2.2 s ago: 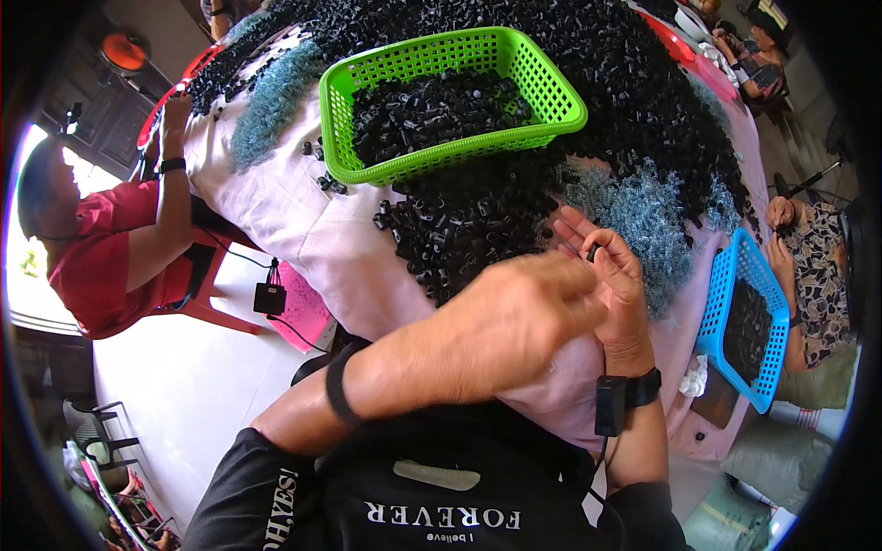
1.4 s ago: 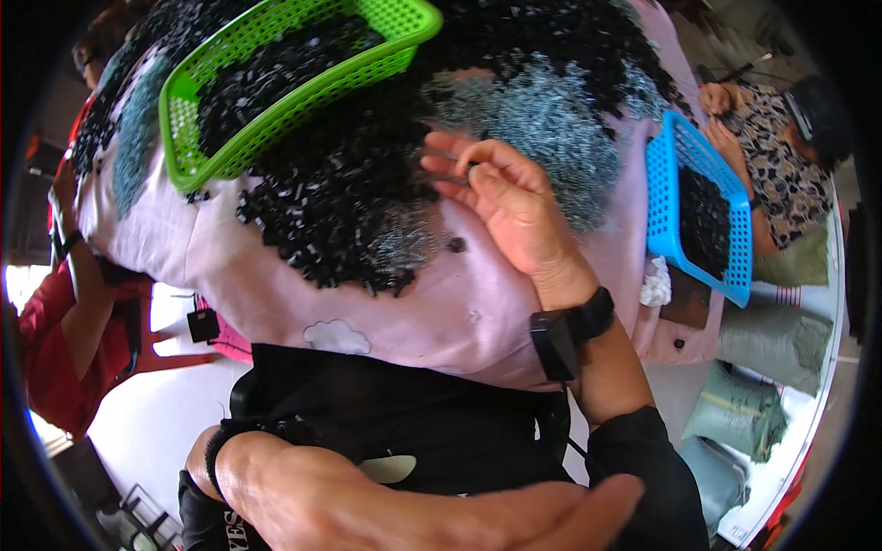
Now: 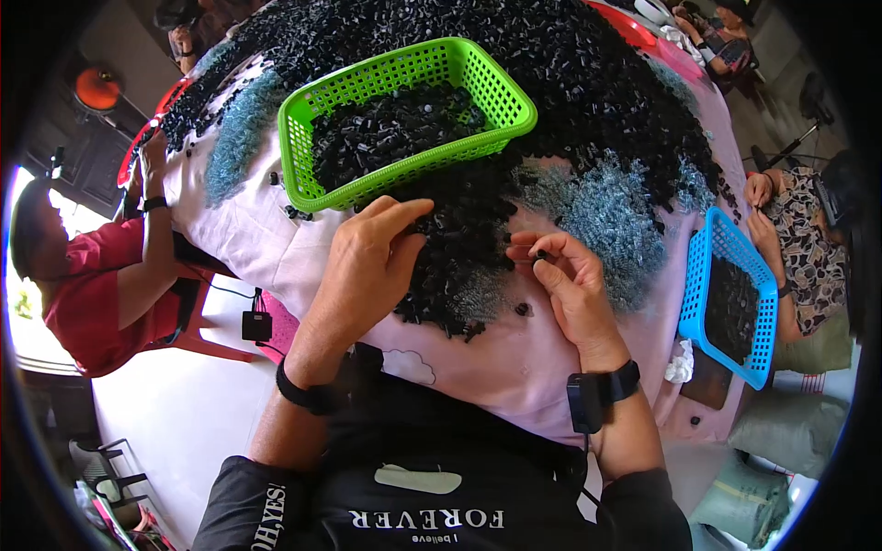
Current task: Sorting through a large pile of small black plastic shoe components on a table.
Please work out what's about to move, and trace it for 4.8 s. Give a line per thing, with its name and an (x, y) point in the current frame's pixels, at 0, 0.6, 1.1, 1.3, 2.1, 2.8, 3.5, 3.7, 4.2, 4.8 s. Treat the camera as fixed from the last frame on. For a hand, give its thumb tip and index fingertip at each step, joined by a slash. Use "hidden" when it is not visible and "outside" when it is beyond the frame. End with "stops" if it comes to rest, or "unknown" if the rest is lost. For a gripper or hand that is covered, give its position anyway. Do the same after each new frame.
small black plastic cap: (540, 256) (561, 234) (558, 233) (563, 231) (551, 242) (549, 246) (543, 254) (558, 247) (549, 251) (556, 251)
small black plastic piece: hidden (447, 225) (455, 219) (510, 260) stops
left hand: (418, 237)/(426, 210) (444, 233)/(452, 215) (452, 227)/(460, 212) (493, 248)/(503, 241) (488, 331)/(511, 307) (453, 251)/(463, 239) (432, 251)/(445, 239) (430, 269)/(441, 260) (419, 239)/(433, 226) (426, 272)/(430, 268)
right hand: (535, 260)/(533, 252) (560, 238)/(554, 234) (554, 237)/(550, 231) (561, 233)/(555, 228) (550, 244)/(541, 241) (550, 247)/(539, 242) (540, 254)/(528, 245) (559, 247)/(547, 249) stops

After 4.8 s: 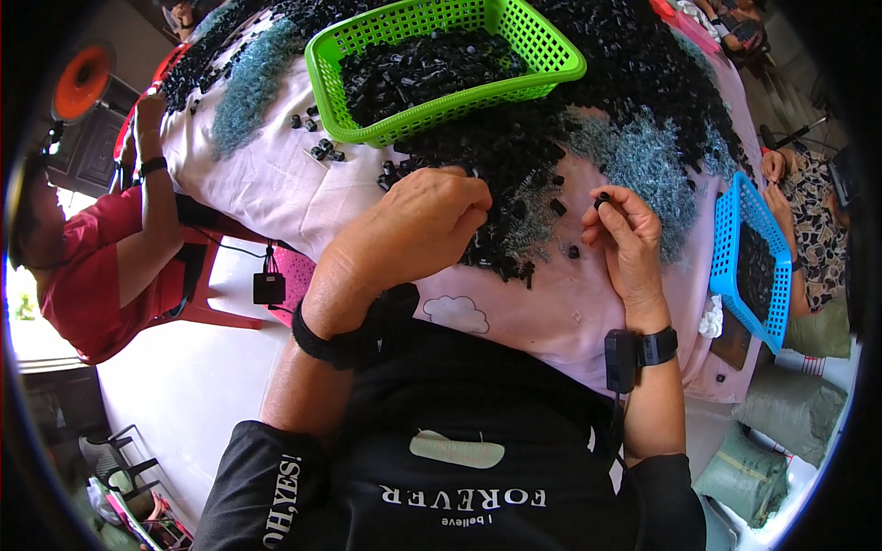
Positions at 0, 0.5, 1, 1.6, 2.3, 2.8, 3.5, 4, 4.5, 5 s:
small black plastic cap: (602, 201) (604, 199) (605, 201) (605, 200) (609, 199) (623, 196) (687, 206) (695, 201) (692, 197) (622, 189)
left hand: (476, 217)/(478, 213) (458, 179)/(467, 168) (455, 259)/(459, 254) (488, 267)/(510, 261) (503, 241)/(533, 231) (484, 251)/(495, 244) (530, 230)/(533, 224) (576, 234)/(575, 234) (617, 249)/(620, 241) (609, 174)/(614, 165)
right hand: (605, 202)/(594, 193) (606, 202)/(595, 193) (612, 198)/(596, 198) (610, 197)/(596, 197) (616, 192)/(601, 190) (627, 194)/(613, 190) (696, 207)/(679, 198) (700, 203)/(687, 197) (697, 200)/(684, 191) (628, 193)/(621, 177)

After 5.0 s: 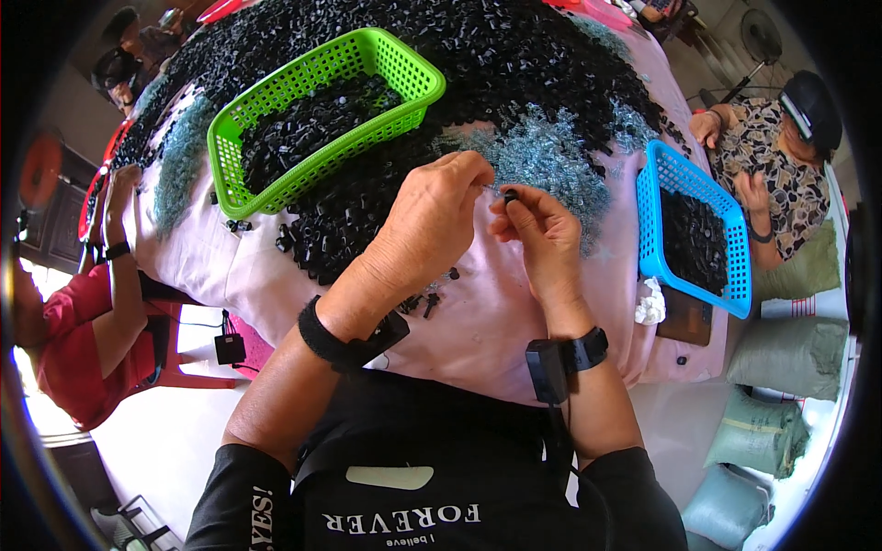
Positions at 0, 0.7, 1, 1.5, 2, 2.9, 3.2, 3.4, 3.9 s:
small black plastic cap: (510, 197) hidden hidden hidden (494, 215) (487, 221) stops
left hand: (479, 188)/(484, 177) (483, 205)/(513, 165) (490, 229)/(527, 171) (501, 236)/(525, 181) (414, 212)/(415, 181) (401, 214)/(403, 191) (385, 221)/(388, 206) (381, 224)/(383, 219) (384, 202)/(386, 200)
right hand: (516, 200)/(507, 185) (493, 210)/(481, 201) (508, 201)/(495, 201) (518, 200)/(507, 200) (489, 222)/(482, 216) (480, 228)/(473, 221) stops

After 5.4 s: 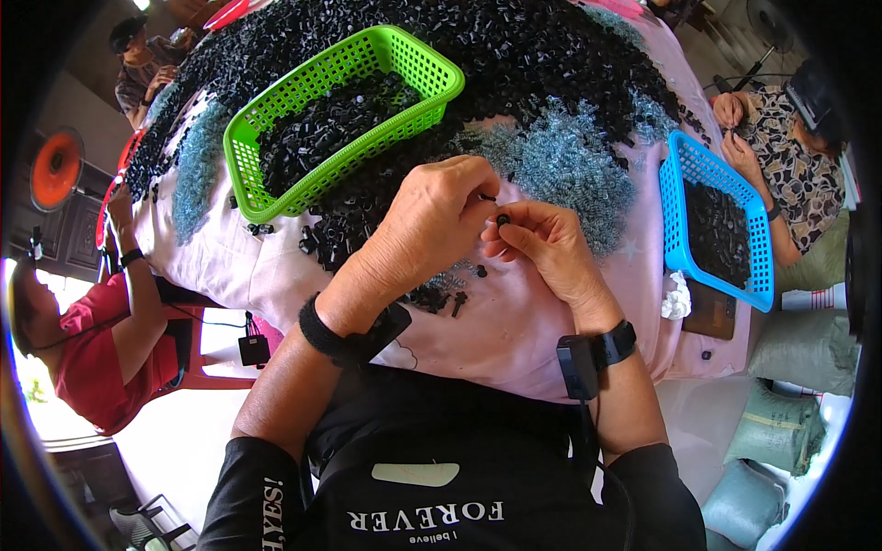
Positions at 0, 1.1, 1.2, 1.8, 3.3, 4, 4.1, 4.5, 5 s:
small black plastic cap: (503, 220) (506, 220) (507, 220) (511, 222) (521, 222) (453, 139) hidden hidden hidden
left hand: (483, 201)/(484, 190) (498, 208)/(510, 197) (499, 208)/(511, 196) (506, 233)/(515, 189) (512, 237)/(507, 217) (451, 160)/(442, 123) (366, 97)/(351, 69) (432, 172)/(434, 171) (468, 175)/(474, 161)
right hand: (500, 226)/(490, 220) (509, 215)/(495, 222) (511, 214)/(496, 222) (516, 203)/(501, 208) (529, 214)/(512, 226) (543, 208)/(519, 220) (557, 199)/(521, 207) (578, 191)/(530, 168) (529, 199)/(514, 184)

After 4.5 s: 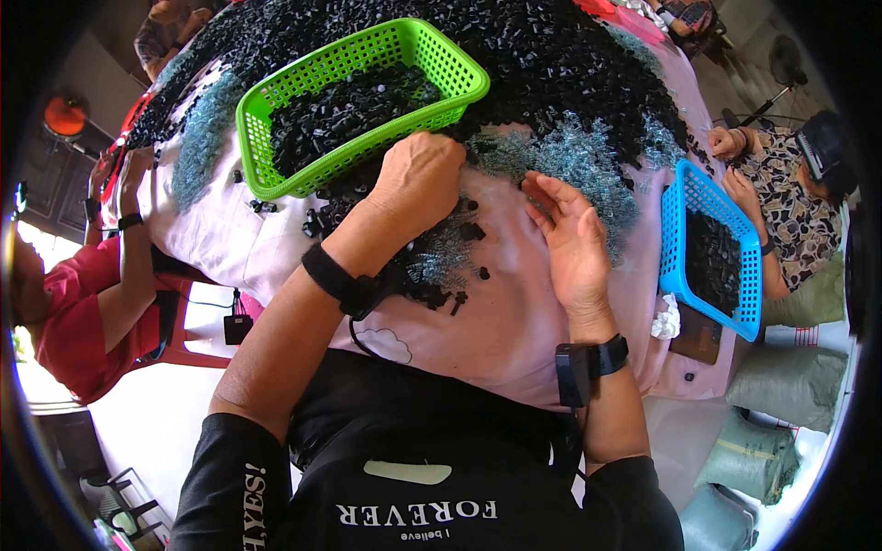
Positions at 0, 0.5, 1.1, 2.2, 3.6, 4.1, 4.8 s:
small black plastic cap: hidden hidden (590, 197) (514, 224) (500, 236) (508, 234) (509, 237)
left hand: (445, 170)/(446, 170) (481, 177)/(489, 165) (517, 205)/(549, 194) (454, 260)/(458, 249) (490, 224)/(493, 214) (500, 234)/(505, 221) (503, 250)/(508, 224)
right hand: (588, 206)/(543, 179) (538, 208)/(525, 192) (594, 198)/(580, 187) (512, 226)/(500, 213) (505, 236)/(486, 228) (512, 231)/(491, 230) (516, 233)/(494, 233)

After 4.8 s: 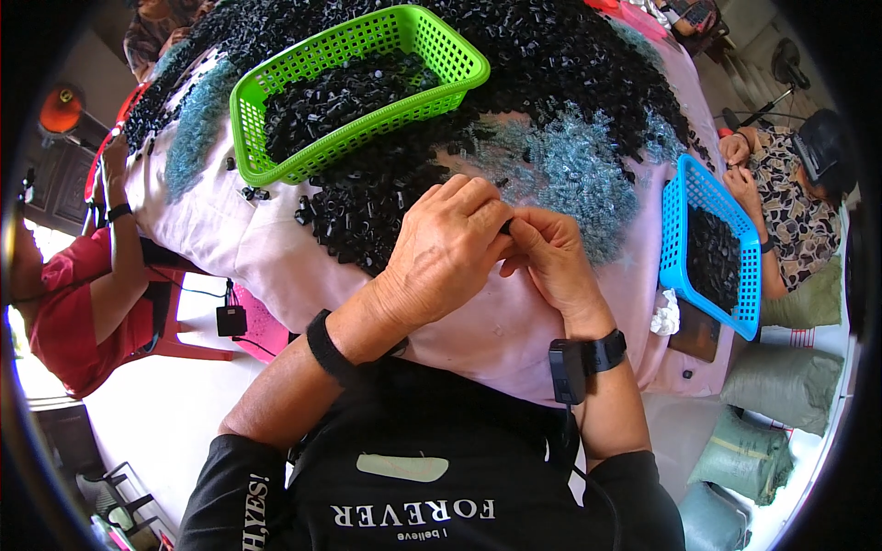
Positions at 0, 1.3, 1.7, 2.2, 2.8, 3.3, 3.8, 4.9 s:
small black plastic cap: (507, 226) (529, 204) (522, 204) (513, 212) (503, 217) (507, 216) (510, 216) hidden
left hand: (500, 239)/(506, 213) (436, 209)/(440, 189) (418, 188)/(423, 179) (496, 217)/(519, 190) (496, 204)/(498, 200) (505, 211)/(500, 207) (499, 213)/(505, 206) (504, 211)/(496, 211)
right hand: (514, 223)/(491, 222) (535, 200)/(515, 204) (526, 202)/(507, 197) (515, 212)/(500, 208) (507, 225)/(498, 214) (504, 229)/(502, 217) (501, 224)/(499, 208) (495, 230)/(501, 221)

